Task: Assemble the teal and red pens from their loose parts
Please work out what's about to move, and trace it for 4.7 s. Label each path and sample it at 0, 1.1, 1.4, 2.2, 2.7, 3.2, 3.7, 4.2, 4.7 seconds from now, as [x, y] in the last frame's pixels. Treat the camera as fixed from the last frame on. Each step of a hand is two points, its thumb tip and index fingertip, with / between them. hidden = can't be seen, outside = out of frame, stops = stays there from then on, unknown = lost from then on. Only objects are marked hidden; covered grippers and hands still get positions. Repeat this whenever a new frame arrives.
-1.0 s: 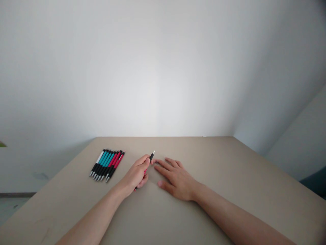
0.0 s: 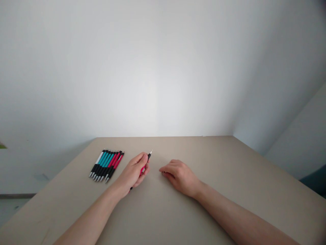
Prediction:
red pen with black grip: [143, 170] [149, 172] stops
left hand: [150, 155]/[148, 165] [156, 171]/[151, 179] [156, 172]/[152, 181] [156, 173]/[155, 179] [156, 173]/[156, 179] [156, 174]/[155, 180] [156, 175]/[156, 180] [154, 175]/[151, 179] [153, 173]/[151, 178]
right hand: [165, 173]/[160, 175] [164, 168]/[161, 168] [164, 168]/[161, 168] [163, 170]/[161, 171] [164, 173]/[161, 172] [163, 172]/[163, 175] [162, 173]/[163, 176] [164, 171]/[165, 175] [163, 172]/[166, 177]

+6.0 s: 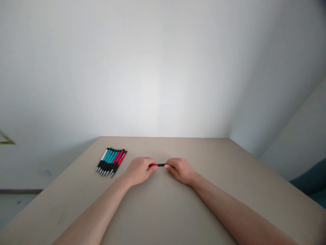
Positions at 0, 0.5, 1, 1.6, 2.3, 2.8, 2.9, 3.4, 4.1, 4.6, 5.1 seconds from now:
red pen with black grip: [154, 165] [155, 165] [154, 166] [155, 165] [158, 158] [157, 157] [157, 157] [155, 162] [155, 164] [156, 157] [155, 158]
left hand: [156, 166]/[156, 169] [157, 166]/[156, 169] [156, 167]/[156, 170] [156, 166]/[156, 169] [152, 155]/[152, 157] [152, 151]/[149, 155] [152, 151]/[149, 155] [152, 149]/[145, 144] [155, 150]/[149, 145] [154, 151]/[148, 148] [153, 150]/[153, 153]
right hand: [164, 165]/[169, 171] [165, 166]/[168, 170] [164, 170]/[168, 171] [165, 167]/[172, 174] [168, 160]/[176, 168] [167, 160]/[175, 168] [167, 160]/[175, 169] [159, 175]/[169, 184] [157, 183]/[169, 187] [161, 165]/[168, 173] [161, 167]/[167, 178]

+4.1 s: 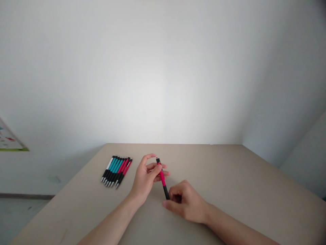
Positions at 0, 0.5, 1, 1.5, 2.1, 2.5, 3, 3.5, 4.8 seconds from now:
red pen with black grip: [163, 180] [163, 171] [162, 172] [162, 173] [163, 175] [164, 178] [164, 179] [164, 180] [161, 177]
small silver pen tip cone: hidden hidden hidden hidden hidden [168, 202] [168, 203] [167, 205] [162, 198]
left hand: [162, 164]/[155, 157] [162, 165]/[154, 160] [160, 164]/[160, 166] [160, 165]/[162, 162] [163, 168]/[158, 153] [165, 171]/[160, 155] [165, 172]/[161, 157] [166, 172]/[162, 158] [165, 169]/[159, 154]
right hand: [166, 202]/[179, 207] [169, 180]/[177, 190] [169, 182]/[176, 195] [165, 190]/[178, 200] [166, 193]/[176, 204] [167, 197]/[175, 211] stops

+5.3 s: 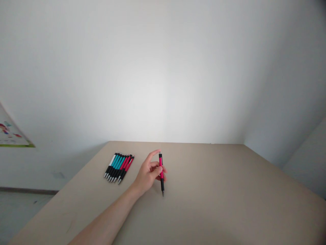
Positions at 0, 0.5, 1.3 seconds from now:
red pen with black grip: [161, 174] [162, 175] [161, 183]
small silver pen tip cone: [163, 193] [162, 196] [156, 203]
left hand: [166, 166]/[160, 152] [166, 170]/[163, 154] [166, 177]/[167, 159]

